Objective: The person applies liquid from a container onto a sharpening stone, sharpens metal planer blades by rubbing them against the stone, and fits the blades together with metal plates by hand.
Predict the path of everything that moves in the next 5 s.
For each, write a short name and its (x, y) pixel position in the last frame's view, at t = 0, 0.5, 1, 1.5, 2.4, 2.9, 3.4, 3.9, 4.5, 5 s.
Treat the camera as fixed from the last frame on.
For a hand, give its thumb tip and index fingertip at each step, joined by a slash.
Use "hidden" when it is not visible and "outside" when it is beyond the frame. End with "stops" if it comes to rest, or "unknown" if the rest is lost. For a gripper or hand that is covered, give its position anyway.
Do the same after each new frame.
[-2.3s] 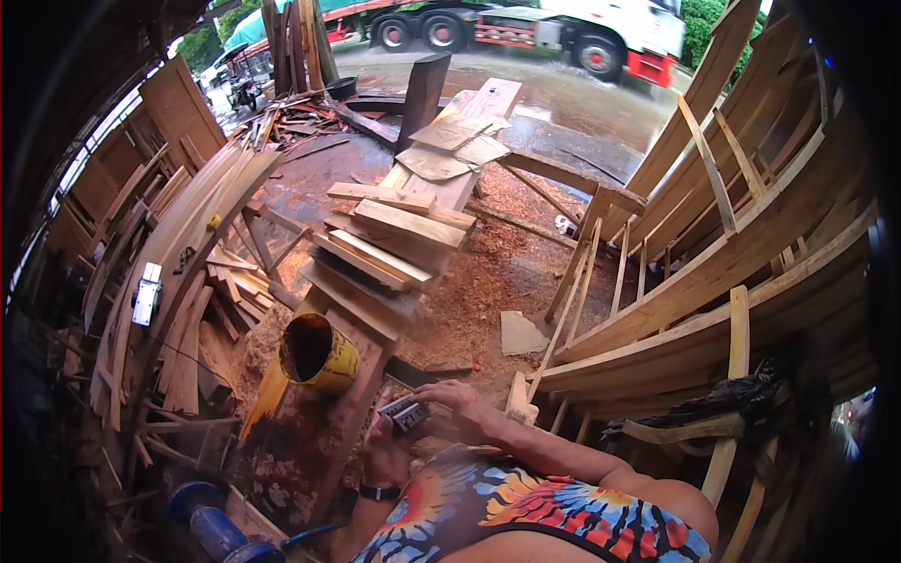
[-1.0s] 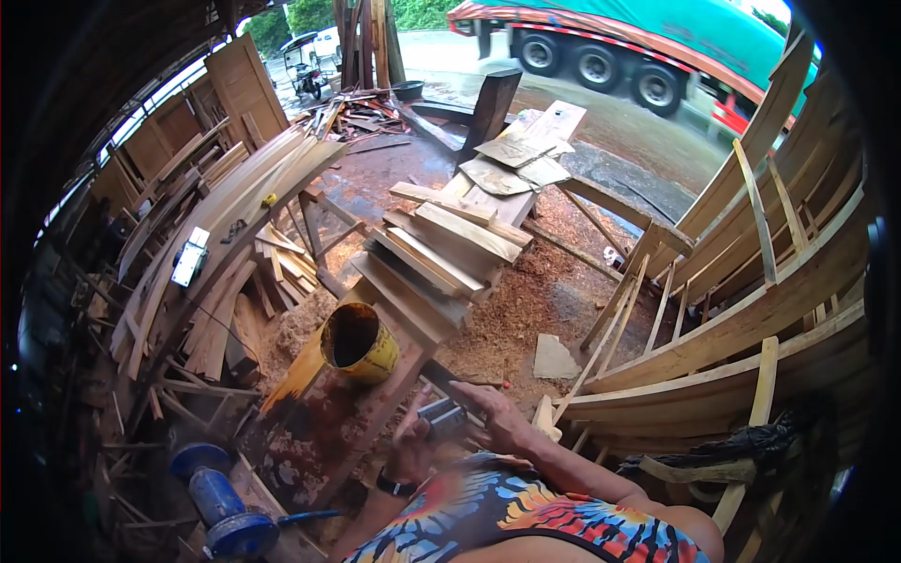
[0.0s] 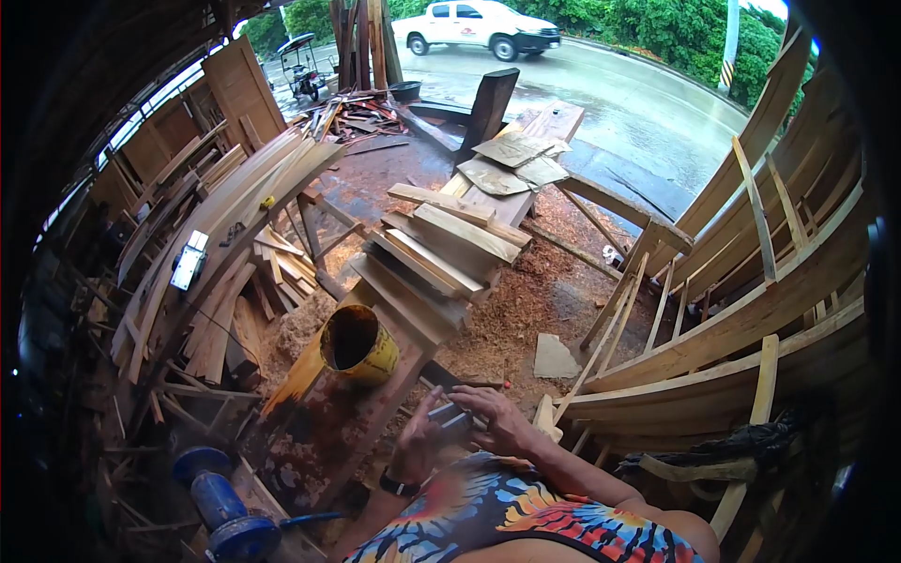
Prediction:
left hand: (423, 425)/(440, 391) (432, 426)/(441, 393) (425, 430)/(438, 400) (439, 445)/(436, 401) (451, 449)/(433, 402) (446, 441)/(435, 402) (446, 438)/(432, 403) (450, 430)/(430, 401) (451, 428)/(432, 402) (448, 419)/(431, 396)
right hand: (467, 434)/(452, 395) (463, 437)/(456, 398) (459, 442)/(443, 407) (471, 446)/(450, 412) (469, 451)/(443, 414) (457, 453)/(438, 415) (454, 451)/(438, 414) (451, 450)/(444, 401) (450, 449)/(448, 401) (455, 445)/(452, 391)

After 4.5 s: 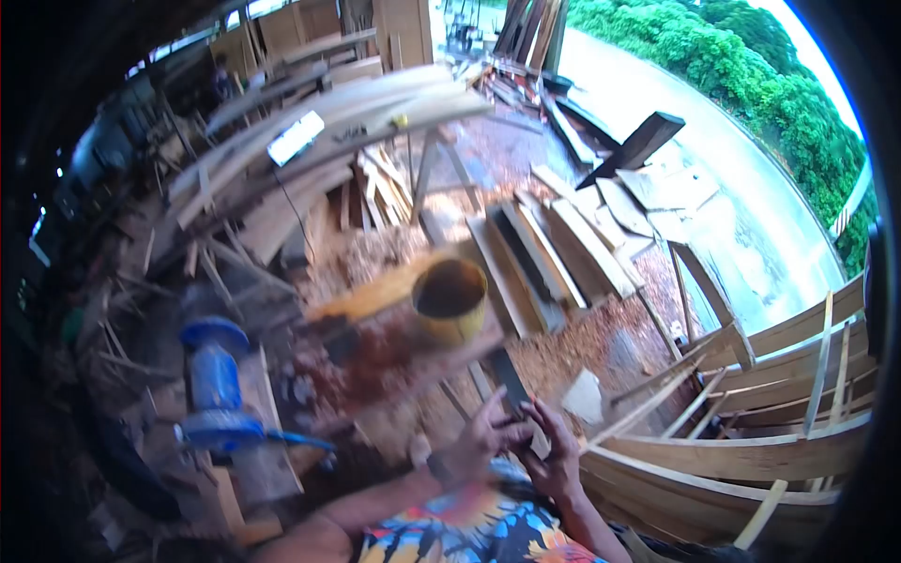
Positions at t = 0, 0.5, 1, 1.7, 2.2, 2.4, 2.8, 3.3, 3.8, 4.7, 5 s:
black metal blade holder: (518, 425) (529, 425) (538, 429) (530, 430) (526, 430) (534, 431) stops
left hand: (521, 428)/(502, 392) (523, 418)/(506, 387) (527, 423)/(511, 390) (527, 421)/(519, 392) (516, 421)/(507, 390) (520, 423)/(517, 392) (517, 425)/(512, 394) (513, 422)/(511, 393) (523, 426)/(528, 395) (525, 419)/(530, 393) (518, 417)/(521, 392)
right hand: (511, 448)/(535, 402) (517, 447)/(549, 396) (520, 451)/(550, 400) (524, 450)/(553, 402) (521, 449)/(549, 401) (520, 448)/(549, 396) (524, 446)/(553, 395) (521, 447)/(550, 395) (521, 448)/(528, 404) stops

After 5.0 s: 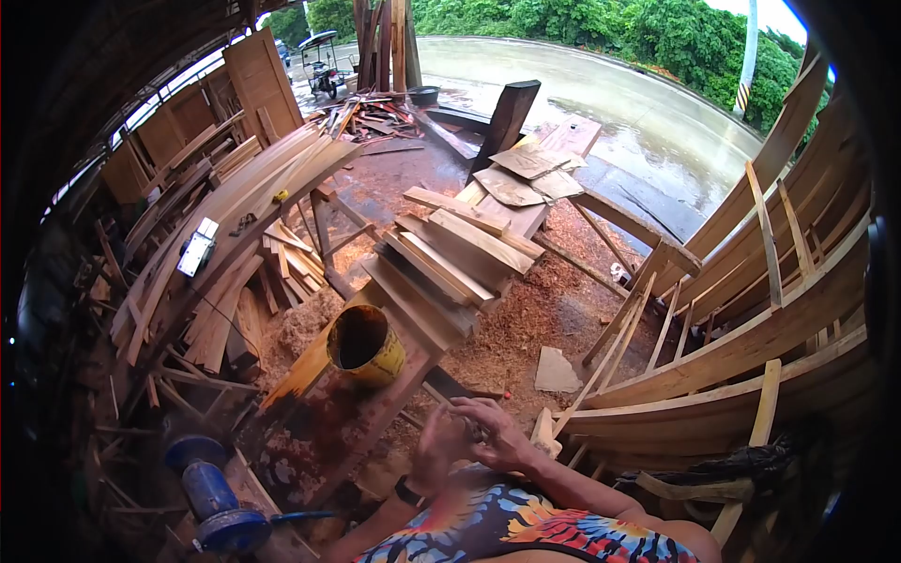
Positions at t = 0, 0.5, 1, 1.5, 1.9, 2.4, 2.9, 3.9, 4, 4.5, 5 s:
black metal blade holder: (472, 428) (475, 431) (458, 431) (426, 450) (432, 443) (434, 443) (439, 439) (450, 423) (451, 425) (448, 427) (450, 436)
left hand: (450, 425)/(449, 401) (451, 428)/(449, 404) (438, 425)/(445, 413) (402, 438)/(432, 435) (414, 439)/(419, 443) (422, 431)/(410, 429) (427, 413)/(425, 421) (435, 406)/(434, 402) (435, 411)/(435, 414) (434, 410)/(435, 412) (442, 432)/(441, 429)
right hand: (468, 448)/(453, 409) (460, 448)/(457, 406) (457, 449)/(448, 418) (418, 463)/(401, 424) (434, 407)/(414, 432) (431, 402)/(419, 438) (436, 401)/(424, 431) (450, 390)/(435, 417) (449, 391)/(438, 418) (449, 399)/(439, 425) (451, 406)/(442, 437)

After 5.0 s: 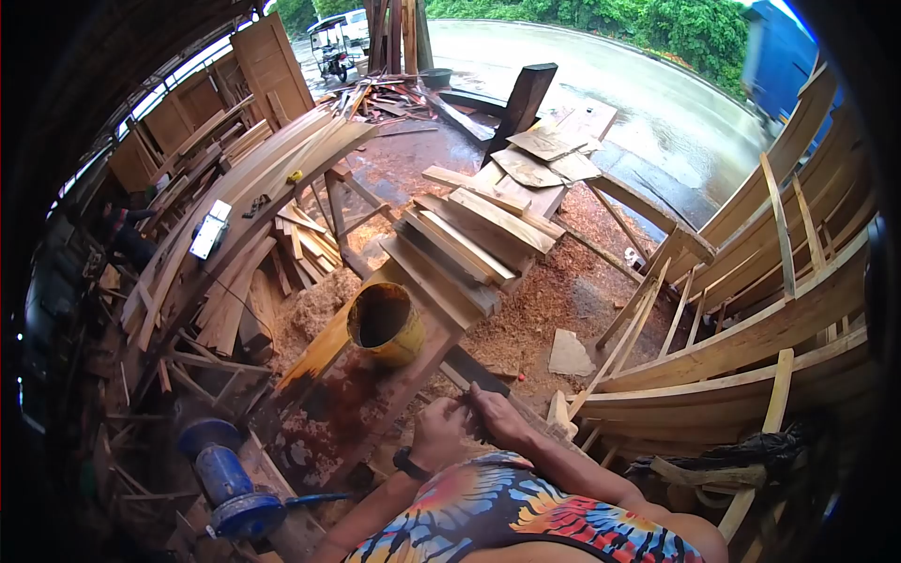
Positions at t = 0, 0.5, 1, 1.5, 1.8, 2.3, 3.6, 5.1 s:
black metal blade holder: (473, 415) (479, 407) (494, 427) (512, 406) (510, 407) (508, 405) (486, 400) (453, 408)
metal planer blade with plate: hidden hidden hidden hidden hidden hidden (464, 408) (433, 405)
left hand: (466, 410)/(465, 408) (490, 440)/(480, 429) (495, 445)/(482, 441) (488, 427)/(490, 430) (503, 423)/(502, 427) (506, 425)/(504, 407) (459, 398)/(459, 400) (444, 410)/(440, 399)
right hand: (476, 385)/(465, 417) (489, 375)/(463, 395) (473, 388)/(465, 412) (526, 370)/(503, 382) (523, 371)/(499, 383) (521, 367)/(496, 382) (496, 364)/(475, 381) (449, 392)/(455, 387)

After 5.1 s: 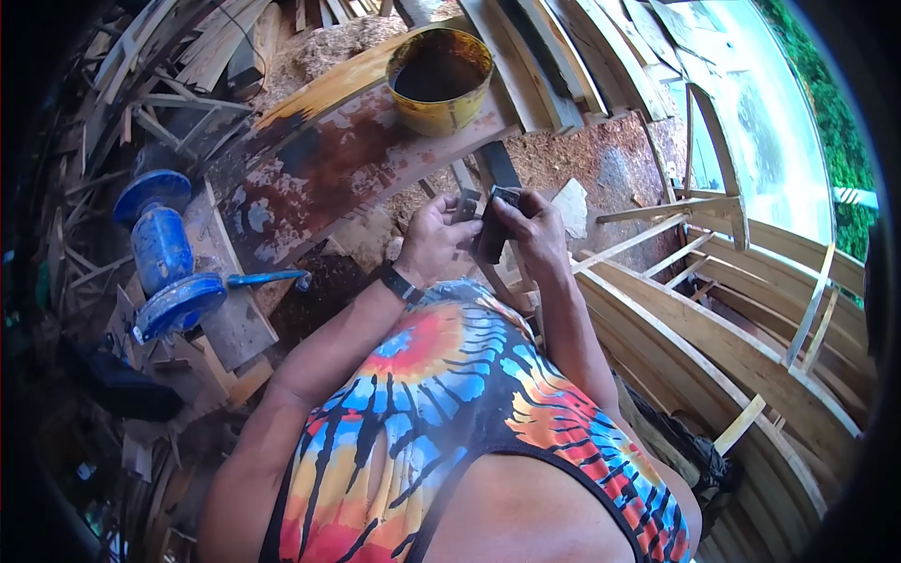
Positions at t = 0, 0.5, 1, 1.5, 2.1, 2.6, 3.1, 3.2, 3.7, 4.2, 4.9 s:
black metal blade holder: (496, 225) (427, 211) (519, 107) (523, 96) (520, 92) stops
metal planer blade with plate: hidden (401, 195) (360, 178) (366, 176) (444, 184) (479, 211) (490, 231) (491, 233) (481, 236) (475, 236) (495, 153)
metal planer blade with plate: (466, 207) (387, 200) (337, 175) (343, 171) (410, 184) (444, 189) (448, 196) (448, 196) (435, 199) (429, 201) (405, 178)
left hand: (479, 222)/(477, 204) (407, 203)/(399, 185) (353, 178)/(346, 172) (359, 178)/(353, 170) (427, 206)/(427, 179) (466, 205)/(459, 186) (470, 219)/(462, 184) (469, 218)/(461, 184) (456, 217)/(450, 183) (452, 212)/(445, 185) (421, 171)/(414, 176)
right hand: (496, 201)/(500, 196) (417, 190)/(424, 180) (510, 93)/(524, 83) (531, 68)/(533, 59) (452, 178)/(449, 184) (500, 207)/(500, 205) (518, 227)/(510, 231) (519, 228)/(510, 235) (518, 221)/(501, 240) (517, 220)/(493, 235) (510, 154)/(505, 160)

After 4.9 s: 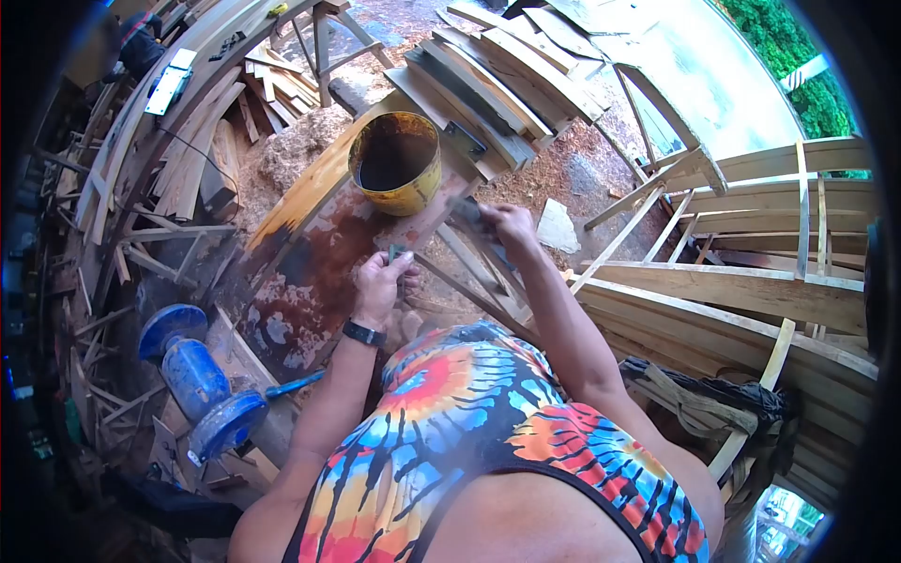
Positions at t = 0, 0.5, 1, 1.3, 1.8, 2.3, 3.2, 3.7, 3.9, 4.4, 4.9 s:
dark rectangular sharpening stone: (489, 228) (489, 228) (483, 228) (470, 255) (322, 262) (332, 265) stops
metal planer blade with plate: (467, 211) (460, 181) (460, 181) (460, 181) (460, 181) (460, 181) (460, 181) (460, 181) (460, 181) (460, 181) hidden
metal planer blade with plate: (397, 262) (398, 277) (410, 308) (383, 346) (329, 325) (332, 285) (336, 249) (309, 242) (329, 242) (348, 278) (354, 290)
left hand: (409, 252)/(405, 258) (407, 269)/(404, 271) (419, 308)/(419, 307) (390, 343)/(390, 341) (321, 317)/(324, 314) (322, 270)/(326, 268) (318, 259)/(320, 246) (298, 250)/(303, 242) (292, 268)/(291, 260) (322, 289)/(316, 284) (321, 293)/(316, 277)
right hand: (480, 207)/(478, 214) (478, 220)/(500, 202) (496, 251)/(499, 221) (484, 275)/(478, 252) (328, 280)/(324, 259) (391, 177)/(398, 181) (321, 241)/(324, 238) (332, 254)/(317, 254) (333, 250)/(323, 244) (352, 274)/(343, 271) (364, 281)/(349, 286)

